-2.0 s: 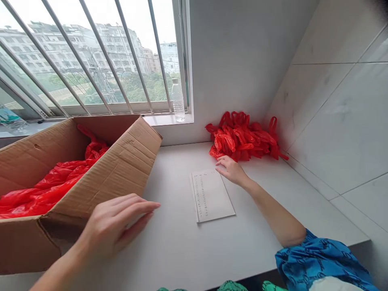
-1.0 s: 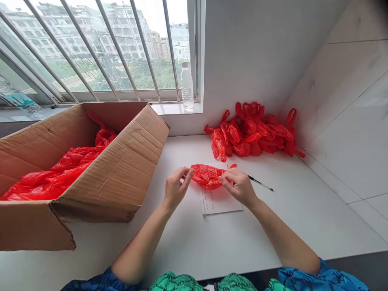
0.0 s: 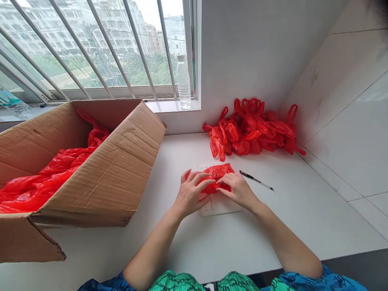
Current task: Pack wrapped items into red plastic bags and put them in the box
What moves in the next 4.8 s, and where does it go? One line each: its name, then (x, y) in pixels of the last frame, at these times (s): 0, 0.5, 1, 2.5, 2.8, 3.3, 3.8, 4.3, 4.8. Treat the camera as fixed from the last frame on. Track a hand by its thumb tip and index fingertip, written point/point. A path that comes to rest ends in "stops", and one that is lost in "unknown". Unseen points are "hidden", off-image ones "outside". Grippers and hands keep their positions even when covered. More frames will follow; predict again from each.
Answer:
red plastic bag: (215, 176) (213, 178) (210, 181) (215, 177) (216, 178) (218, 180) (221, 180) stops
small wrapped candies: hidden hidden hidden (210, 183) (214, 181) (211, 183) (209, 183) (214, 182) (218, 180)
left hand: (209, 191)/(215, 184) (188, 173)/(183, 162) (194, 187)/(197, 189) (198, 196)/(202, 176) (198, 193)/(201, 174) (203, 182)/(205, 174) (201, 181)/(204, 173) (207, 186)/(207, 170) (205, 191)/(211, 192)
right hand: (216, 188)/(217, 186) (238, 172)/(237, 165) (219, 180)/(223, 190) (219, 180)/(218, 179) (221, 175)/(220, 176) (217, 176)/(213, 176) (219, 177)/(214, 173) (219, 178)/(215, 176) (230, 174)/(226, 174)

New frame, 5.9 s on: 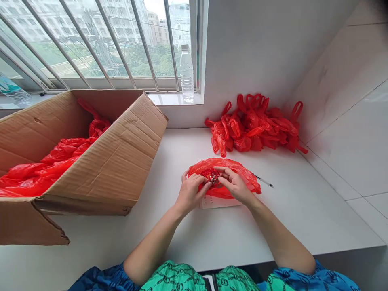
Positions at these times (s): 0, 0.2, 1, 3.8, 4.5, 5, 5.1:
left hand: (210, 183)/(208, 188) (210, 183)/(210, 189) (210, 184)/(209, 191) (206, 179)/(201, 174) (209, 181)/(206, 181) (198, 178)/(200, 172) (192, 183)/(192, 173)
right hand: (218, 178)/(213, 170) (217, 176)/(215, 180) (218, 173)/(218, 182) unknown

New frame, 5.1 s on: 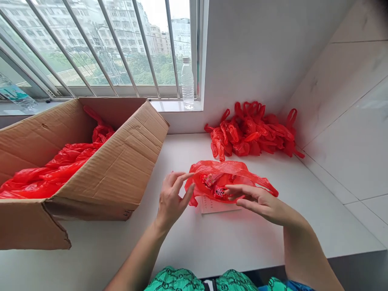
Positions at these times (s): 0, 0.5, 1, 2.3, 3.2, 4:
red plastic bag: (222, 179) (224, 180) (217, 174) (221, 185) (215, 193) (211, 196)
left hand: (193, 186)/(194, 176) (194, 212)/(198, 201) (174, 140)/(160, 124) (212, 159)/(218, 153) (186, 175)/(188, 160) (209, 199)/(208, 179)
right hand: (240, 201)/(228, 191) (264, 193)/(276, 196) (290, 128)/(283, 134) (221, 167)/(218, 162) (247, 211)/(242, 190) (210, 200)/(206, 181)

